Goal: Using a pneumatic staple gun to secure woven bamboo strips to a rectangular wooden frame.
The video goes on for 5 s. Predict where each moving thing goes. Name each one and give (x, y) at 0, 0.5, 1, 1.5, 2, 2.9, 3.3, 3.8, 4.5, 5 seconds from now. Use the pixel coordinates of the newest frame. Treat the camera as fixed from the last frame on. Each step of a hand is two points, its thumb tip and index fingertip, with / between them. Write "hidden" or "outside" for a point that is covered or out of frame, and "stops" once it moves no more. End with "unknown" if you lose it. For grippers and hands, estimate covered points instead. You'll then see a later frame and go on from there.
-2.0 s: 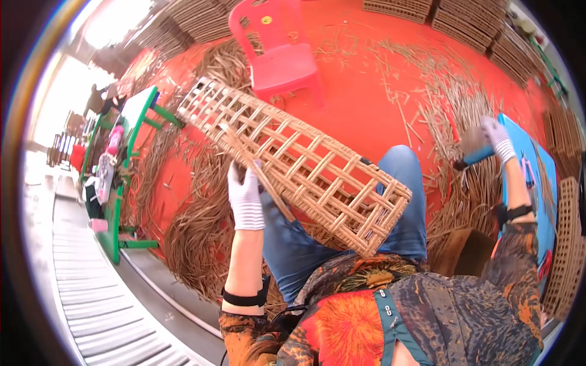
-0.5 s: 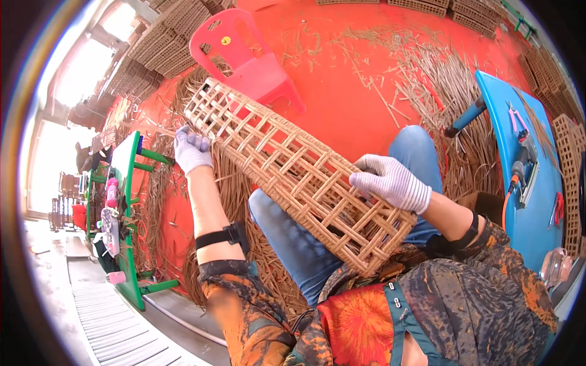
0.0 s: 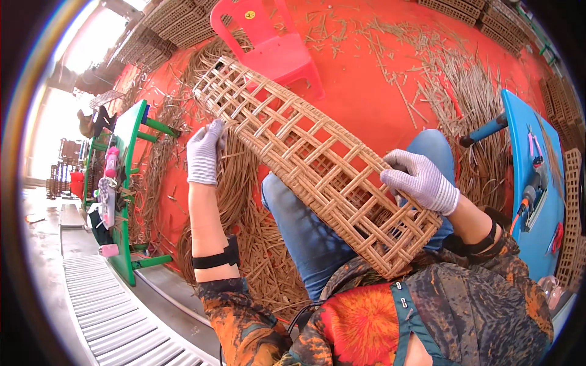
woven rectangular basket frame: (307, 165) (302, 161) (297, 152) (310, 148) stops
brown bamboo strip: hidden (208, 86) (198, 75) (245, 91) (254, 94) (256, 96) (245, 108) (249, 107) stops
left hand: (221, 120)/(226, 132) (223, 116)/(225, 117) (224, 115)/(220, 102) (240, 118)/(232, 110) (240, 122)/(232, 115) (241, 122)/(232, 114) (242, 120)/(233, 112) (244, 121)/(234, 113) (232, 111)/(237, 104) (230, 114)/(231, 106)
right hand: (383, 173)/(382, 170) (236, 100)/(225, 100) (178, 58)/(177, 65) (232, 87)/(241, 81) (250, 85)/(259, 88) (257, 88)/(267, 88) (239, 104)/(243, 103) (242, 107)/(251, 108) (247, 98)/(254, 98) (246, 103)/(253, 100)

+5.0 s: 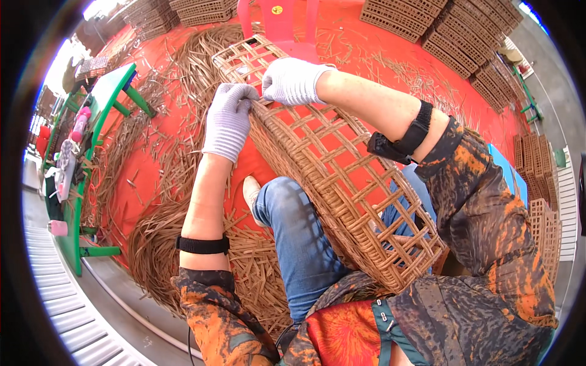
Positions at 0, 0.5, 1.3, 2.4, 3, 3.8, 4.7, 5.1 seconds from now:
woven rectangular basket frame: (328, 163) (327, 165) (327, 161) (282, 188) (256, 176) (249, 168) (265, 157) (261, 168)
brown bamboo strip: (263, 101) (315, 64) (242, 122) hidden hidden hidden hidden hidden
left hand: (245, 103)/(251, 95) (252, 102)/(254, 112) (188, 151)/(191, 144) (168, 132)/(172, 135) (152, 140)/(153, 145) (160, 111)/(157, 116) (175, 78)/(168, 82) (188, 70)/(178, 70)
right hand: (267, 97)/(273, 96) (252, 99)/(254, 93) (340, 115)/(347, 88) (266, 269)/(260, 216) (256, 157)/(253, 156) (207, 131)/(207, 123) (216, 123)/(214, 126) (233, 131)/(231, 131)

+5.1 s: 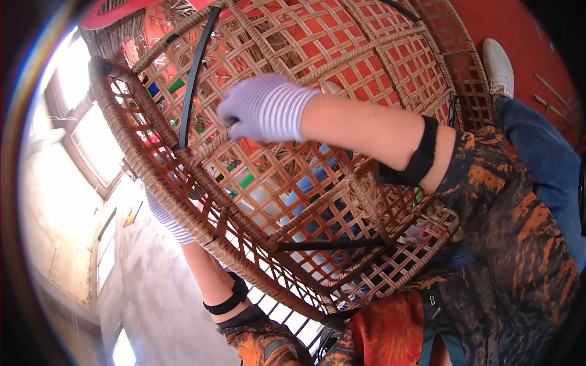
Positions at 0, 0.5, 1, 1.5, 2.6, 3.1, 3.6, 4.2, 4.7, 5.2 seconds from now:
woven rectangular basket frame: (284, 160) (279, 162) (285, 181) (283, 181) (323, 180) (301, 258) (327, 297) (315, 296) (292, 286) (288, 281)
brown bamboo strip: hidden hidden hidden hidden (247, 213) (266, 151) (296, 159) (306, 252) (273, 265) (270, 267)
left hand: (150, 177)/(149, 158) (184, 186)/(185, 175) (178, 181)/(177, 169) (177, 190)/(177, 180) (201, 154)/(210, 143) (213, 101)/(218, 117) (201, 95)/(210, 106) (238, 216)/(247, 215) (225, 235)/(237, 233) (221, 237)/(230, 234)
right hand: (231, 137)/(235, 123) (228, 140)/(234, 130) (207, 156)/(208, 148) (203, 163)/(203, 153) (199, 181)/(214, 153) (360, 323)/(352, 319) (428, 351)/(419, 358) (440, 351)/(463, 338) (437, 352)/(451, 345) (447, 351)/(463, 342)

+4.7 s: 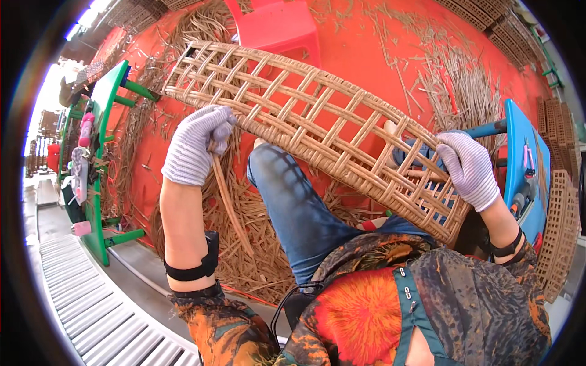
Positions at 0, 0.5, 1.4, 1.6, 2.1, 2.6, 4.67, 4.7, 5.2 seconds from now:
woven rectangular basket frame: (316, 128) (310, 126) (307, 126) (317, 129) (307, 147) (287, 171) (274, 127) (272, 127) (259, 137)
brown bamboo strip: (227, 197) (225, 196) (276, 190) (279, 187) (261, 191) hidden (249, 185) (248, 186) (238, 184)
grey pneumatic staple gun: (522, 199) (522, 199) (522, 199) (522, 199) (522, 199) (522, 199) (240, 21) (218, 33) (209, 58)
left hand: (222, 107)/(229, 118) (220, 104)/(226, 112) (227, 131)/(235, 135) (225, 127)/(233, 131) (192, 128)/(207, 114) (177, 132)/(187, 118) (222, 142)/(229, 145) (223, 142)/(230, 144) (224, 147)/(232, 153)
right hand: (440, 148)/(440, 144) (442, 143)/(441, 137) (442, 147)/(442, 144) (456, 137)/(454, 131) (533, 206)/(532, 208) (495, 147)/(496, 139) (279, 17)/outside (257, 28)/(267, 10) (260, 60)/(222, 30)

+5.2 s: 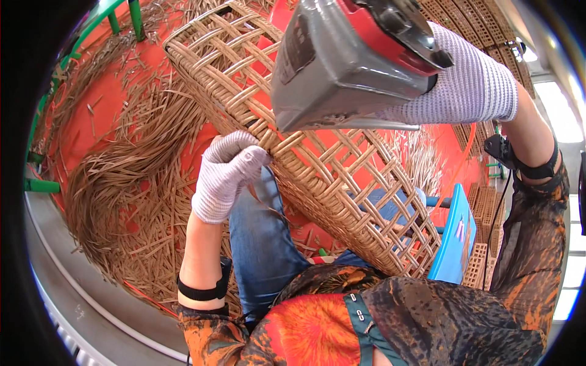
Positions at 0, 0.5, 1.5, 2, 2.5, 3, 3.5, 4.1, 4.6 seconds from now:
woven rectangular basket frame: (307, 160) (305, 161) (311, 160) (316, 165) (311, 149) (276, 172) (240, 158) (253, 147) (253, 147)
brown bamboo strip: (257, 198) (263, 194) (263, 194) (265, 195) (271, 191) hidden hidden (158, 158) (163, 173)
grey pneumatic staple gun: (357, 69) (337, 66) (321, 73) (319, 94) (495, 140) hidden hidden hidden hidden
pink-handled cutters: (461, 230) (461, 230) (461, 230) (461, 230) (461, 230) (461, 230) (467, 224) (459, 165) (172, 102)
left hand: (261, 151)/(261, 160) (253, 147)/(255, 163) (256, 145)/(262, 151) (257, 145)/(263, 154) (243, 138)/(248, 142) (182, 132)/(196, 127) (145, 116)/(155, 114) (123, 89)/(126, 105) (130, 84)/(135, 97)
right hand: (396, 114)/(374, 54) (386, 90)/(377, 57) (384, 85)/(355, 44) (363, 97)/(340, 68) (483, 141)/(483, 143) (449, 252)/(450, 253) (460, 219)/(461, 214) (435, 182)/(453, 159) (194, 125)/(223, 84)

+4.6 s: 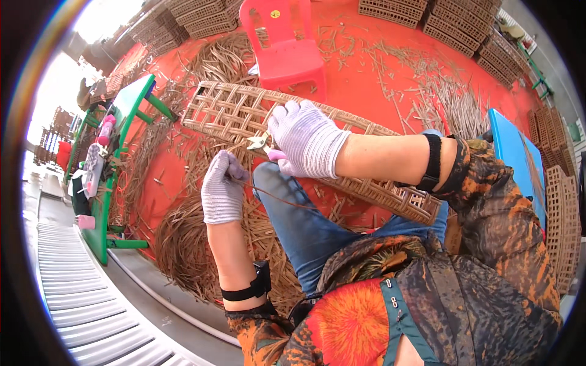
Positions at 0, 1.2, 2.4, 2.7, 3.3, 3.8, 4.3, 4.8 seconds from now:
woven rectangular basket frame: (266, 124) (266, 124) (337, 122) (349, 117) (331, 107) (328, 113) (359, 97) (347, 98)
brown bamboo strip: (270, 196) (258, 241) hidden hidden hidden hidden hidden hidden
pink-handled cutters: (268, 146) (339, 72) (523, 172) stops
left hand: (222, 152)/(229, 158) (218, 233)/(209, 229) (168, 92)/(169, 91) (187, 85)/(186, 89) (175, 125)/(172, 131) (174, 140)/(172, 145) (320, 112)/(322, 88) (334, 99)/(333, 84)
right hand: (280, 159)/(284, 129) (344, 93)/(347, 71) (436, 126)/(427, 125) (446, 110)/(437, 108) (404, 48)/(410, 56) (404, 41)/(408, 50) (406, 66)/(405, 62) (373, 96)/(373, 80)

